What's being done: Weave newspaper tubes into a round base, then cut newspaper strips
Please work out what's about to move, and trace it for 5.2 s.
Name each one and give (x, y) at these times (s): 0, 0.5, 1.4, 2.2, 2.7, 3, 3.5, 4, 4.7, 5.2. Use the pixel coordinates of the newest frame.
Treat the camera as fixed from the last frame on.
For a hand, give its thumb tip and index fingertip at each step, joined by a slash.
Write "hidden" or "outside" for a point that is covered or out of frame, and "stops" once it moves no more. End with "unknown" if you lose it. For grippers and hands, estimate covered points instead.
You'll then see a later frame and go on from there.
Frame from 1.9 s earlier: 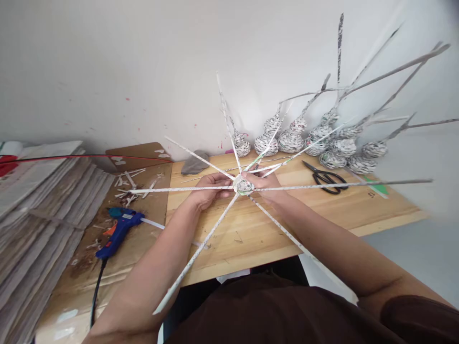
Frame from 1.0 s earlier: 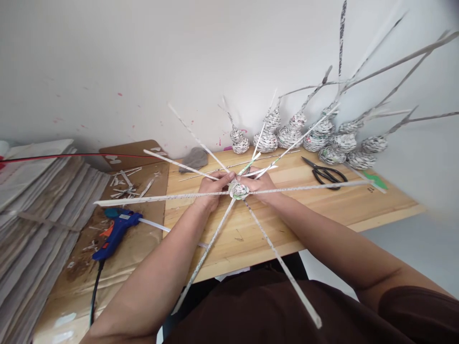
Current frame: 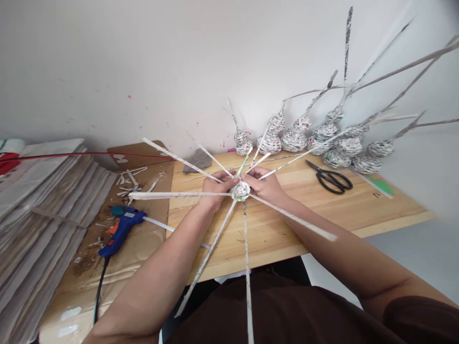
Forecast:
right hand: (239, 175)/(247, 182) (251, 162)/(244, 162) (238, 179)/(234, 176) (242, 171)/(240, 174) (240, 172)/(244, 174) (238, 172)/(244, 180) (237, 184)/(238, 180) (238, 177)/(239, 176) (239, 172)/(243, 178) (240, 173)/(245, 181)

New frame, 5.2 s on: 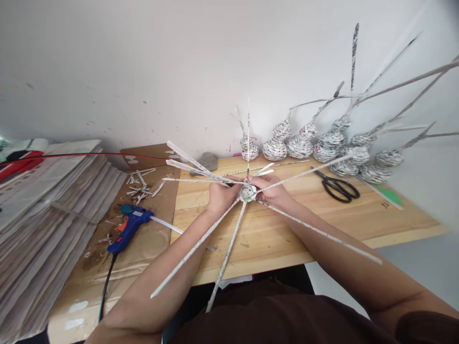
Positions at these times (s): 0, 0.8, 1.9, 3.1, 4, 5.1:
woven newspaper base with radiating tubes: (248, 192) (245, 190) (260, 176) (252, 196) (247, 188) (249, 191)
left hand: (243, 182)/(243, 181) (243, 179)/(239, 184) (243, 175)/(250, 173) (251, 189)/(246, 188) (244, 179)/(240, 179) (250, 181)/(240, 186)
right hand: (246, 178)/(251, 186) (248, 182)/(251, 184) (261, 173)/(261, 171) unknown

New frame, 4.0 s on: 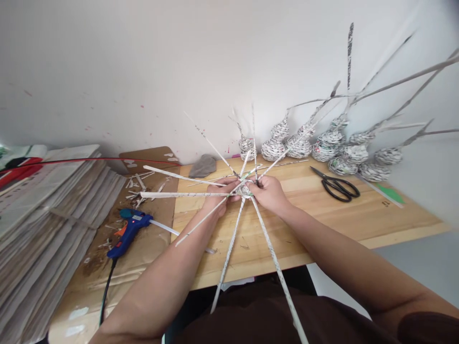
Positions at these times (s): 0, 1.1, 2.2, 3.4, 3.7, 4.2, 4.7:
right hand: (245, 184)/(243, 186) (244, 179)/(246, 183) (245, 179)/(247, 184) (244, 182)/(248, 186) (245, 179)/(247, 185) (248, 175)/(252, 189) (246, 180)/(247, 188)

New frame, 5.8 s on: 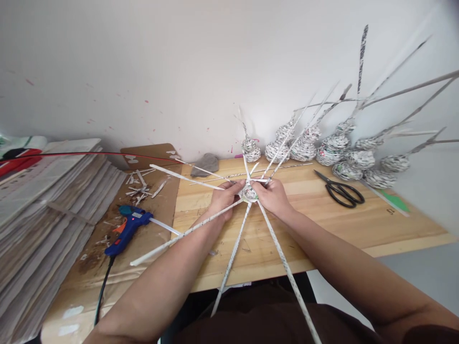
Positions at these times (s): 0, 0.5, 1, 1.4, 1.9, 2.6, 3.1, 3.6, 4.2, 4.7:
woven newspaper base with radiating tubes: (250, 192) (248, 192) (248, 194) (248, 191) (245, 190) (238, 180) (255, 186) (267, 179) (257, 193) (251, 191)
left hand: (248, 180)/(243, 184) (249, 181)/(245, 183) (251, 184)/(248, 184) (249, 181)/(245, 182) (245, 181)/(241, 184) (234, 173)/(229, 177) (256, 175)/(248, 179) (253, 196)/(249, 180) (258, 182)/(247, 178) (249, 181)/(244, 183)
right hand: (250, 182)/(249, 190) (249, 182)/(250, 187) (249, 184)/(250, 189) (250, 181)/(254, 181) (251, 178)/(251, 175) (234, 194)/(231, 188) (252, 172)/(252, 175) (261, 168)/(263, 174) (249, 181)/(253, 183) (245, 187)/(249, 188)

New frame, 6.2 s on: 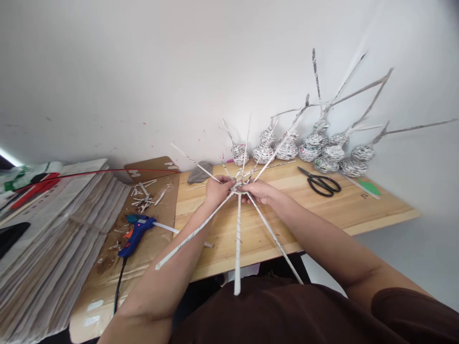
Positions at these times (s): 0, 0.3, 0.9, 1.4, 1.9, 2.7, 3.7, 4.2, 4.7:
right hand: (232, 191)/(236, 191) (228, 187)/(231, 190) (229, 186)/(235, 190) (231, 183)/(233, 183) stops

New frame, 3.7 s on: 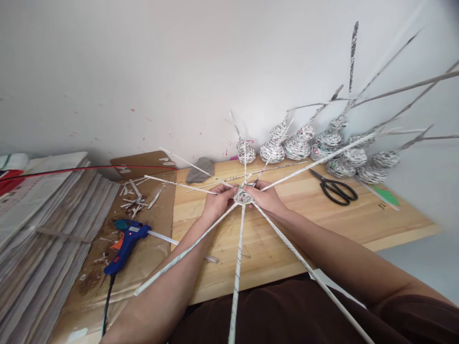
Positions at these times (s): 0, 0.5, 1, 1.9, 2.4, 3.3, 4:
woven newspaper base with radiating tubes: (243, 196) (241, 196) (240, 199) (239, 195) (231, 191) (149, 198) (106, 217)
blue hot glue gun: (128, 241) (128, 241) (128, 241) (128, 241) (128, 241) hidden (145, 230)
left hand: (240, 188)/(238, 187) (239, 186)/(236, 186) (242, 188)/(239, 187) (241, 186)/(238, 188) (235, 184)/(233, 186) (154, 194)/(153, 177) (111, 205)/(107, 203)
right hand: (242, 186)/(242, 189) (237, 190)/(240, 190) (240, 189)/(244, 194) (241, 184)/(248, 189) (245, 192)/(241, 185) (238, 196)/(240, 203) (125, 267)/(124, 257)

